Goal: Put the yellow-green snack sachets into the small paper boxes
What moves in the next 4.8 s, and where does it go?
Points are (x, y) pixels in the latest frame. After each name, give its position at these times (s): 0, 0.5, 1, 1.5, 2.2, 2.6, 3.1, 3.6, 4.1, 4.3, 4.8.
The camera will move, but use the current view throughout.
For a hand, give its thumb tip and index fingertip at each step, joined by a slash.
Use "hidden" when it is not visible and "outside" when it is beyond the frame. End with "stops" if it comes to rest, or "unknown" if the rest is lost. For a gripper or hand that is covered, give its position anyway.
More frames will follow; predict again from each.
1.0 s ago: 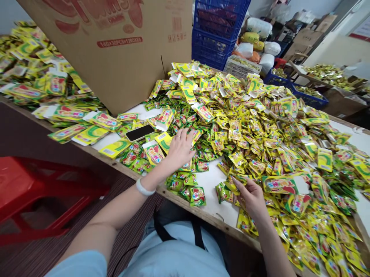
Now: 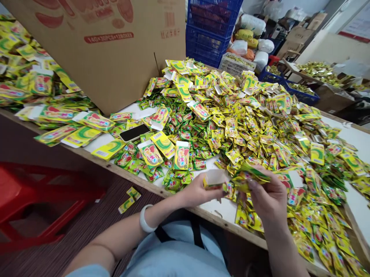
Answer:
small yellow-green paper box: (212, 181) (211, 191) (218, 197) hidden hidden hidden hidden hidden hidden hidden hidden
small yellow-green paper box: (182, 155) (182, 155) (182, 155) (182, 155) (182, 155) (182, 155) (184, 153) (194, 164) (214, 187) (216, 189) (215, 191)
bunch of yellow-green snack sachets: (250, 176) (223, 191) (224, 191) hidden hidden hidden hidden hidden hidden hidden hidden
bunch of yellow-green snack sachets: hidden hidden hidden hidden (239, 184) (214, 175) (232, 178) (247, 175) (232, 182) (231, 187) (226, 191)
right hand: (245, 184)/(242, 179) (225, 195)/(216, 193) (222, 212)/(212, 212) unknown

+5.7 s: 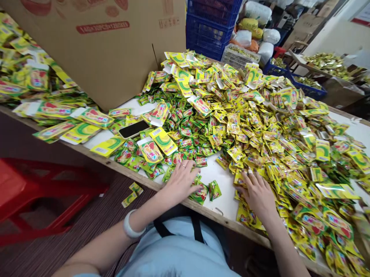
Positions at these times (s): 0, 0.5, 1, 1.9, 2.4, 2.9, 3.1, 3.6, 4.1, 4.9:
small yellow-green paper box: (150, 151) (150, 151) (150, 151) (167, 147) (208, 195) (207, 208) (211, 210) (213, 210) hidden hidden
bunch of yellow-green snack sachets: hidden (219, 183) (223, 180) (241, 186) (226, 189) (219, 206) (221, 201) (220, 196) hidden hidden
left hand: (198, 182)/(196, 173) (217, 177)/(219, 171) (204, 169)/(207, 162) (177, 153)/(173, 147) (227, 215)/(222, 201) (215, 232)/(219, 184) (215, 237)/(222, 191) (220, 236)/(223, 189) (196, 183)/(193, 169) unknown
right hand: (243, 184)/(245, 173) (229, 183)/(227, 189) (222, 185)/(222, 185) (240, 186)/(240, 187) (230, 194)/(220, 190) (229, 211)/(224, 217) (231, 212)/(224, 214) (223, 214)/(218, 222) (233, 170)/(232, 162) (214, 177)/(218, 178)

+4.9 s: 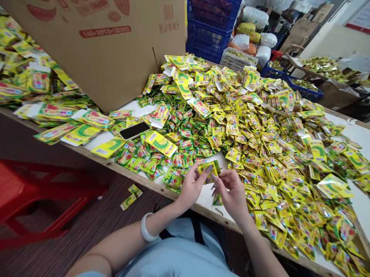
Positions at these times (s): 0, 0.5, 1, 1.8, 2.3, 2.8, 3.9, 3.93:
small yellow-green paper box: (161, 144) hidden hidden (208, 193) (210, 199) (295, 161) stops
bunch of yellow-green snack sachets: (209, 169) (235, 168) (239, 173) (223, 185) (216, 202) hidden hidden hidden
right hand: (214, 178)/(218, 178) (233, 171)/(231, 168) (240, 176)/(241, 170) (224, 187)/(214, 184) (225, 207)/(217, 210) unknown

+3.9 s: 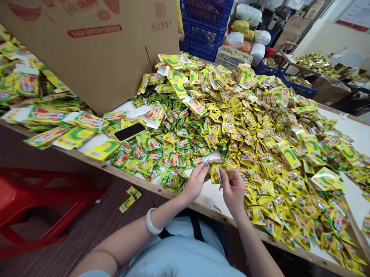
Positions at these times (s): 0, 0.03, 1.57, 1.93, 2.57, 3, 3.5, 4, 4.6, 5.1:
small yellow-green paper box: (155, 116) (155, 116) hidden (195, 148) (196, 162) (206, 187) (207, 197) (207, 204) (210, 212) hidden
bunch of yellow-green snack sachets: (217, 173) (217, 173) (230, 180) (228, 175) (235, 176) (221, 179) (218, 195) (215, 198) hidden hidden
right hand: (221, 172)/(222, 177) (221, 172)/(222, 177) (227, 185)/(227, 180) (228, 178)/(225, 176) (231, 177)/(228, 178) (218, 180)/(213, 178) (224, 199)/(222, 205) (222, 203)/(219, 207) (225, 217)/(226, 227) (232, 177)/(229, 171)

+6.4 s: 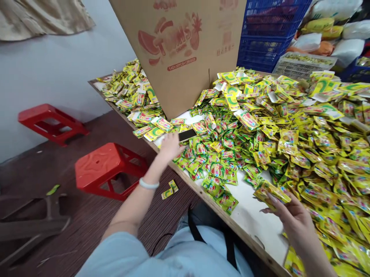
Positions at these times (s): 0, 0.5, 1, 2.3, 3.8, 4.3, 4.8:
small yellow-green paper box: hidden (178, 135) (247, 190) outside stops
small yellow-green paper box: (210, 122) (210, 122) (210, 122) (210, 122) hidden hidden (256, 178)
bunch of yellow-green snack sachets: (271, 193) (276, 198) (280, 188) hidden hidden hidden hidden
bunch of yellow-green snack sachets: hidden hidden hidden hidden (289, 196) (270, 191) (285, 198)
right hand: (268, 198)/(266, 195) (274, 202)/(271, 206) (281, 200)/(280, 192) (312, 202)/(321, 197) (286, 191)/(288, 190) (276, 200)/(273, 190) (283, 204)/(274, 197)

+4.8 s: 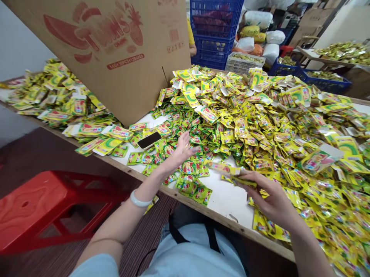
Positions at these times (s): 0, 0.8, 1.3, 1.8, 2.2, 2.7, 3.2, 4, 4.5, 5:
small yellow-green paper box: (220, 168) (221, 193) (219, 201) (219, 203) (219, 207) (221, 211) (365, 198) hidden hidden hidden
small yellow-green paper box: (164, 130) (164, 130) (164, 130) (164, 130) (164, 130) (164, 130) (164, 130) (164, 130) (178, 136) (188, 140)
bunch of yellow-green snack sachets: (243, 178) (233, 194) (229, 198) (230, 196) (229, 198) hidden hidden hidden hidden hidden
bunch of yellow-green snack sachets: hidden hidden hidden hidden hidden hidden hidden (227, 181) (232, 182) (252, 177)
left hand: (207, 154)/(207, 140) (231, 219)/(228, 205) (230, 230)/(234, 208) (233, 233)/(222, 221) (235, 247)/(222, 223) (233, 248)/(231, 221) (222, 162)/(223, 157) (227, 190)/(228, 174) unknown
right hand: (242, 184)/(235, 181) (236, 195)/(227, 197) (238, 203)/(235, 206) (235, 203)/(234, 206) (236, 206)/(231, 204) (229, 220)/(222, 219) (245, 183)/(243, 170) (226, 181)/(224, 172) (232, 186)/(228, 185) (250, 181)/(249, 178)

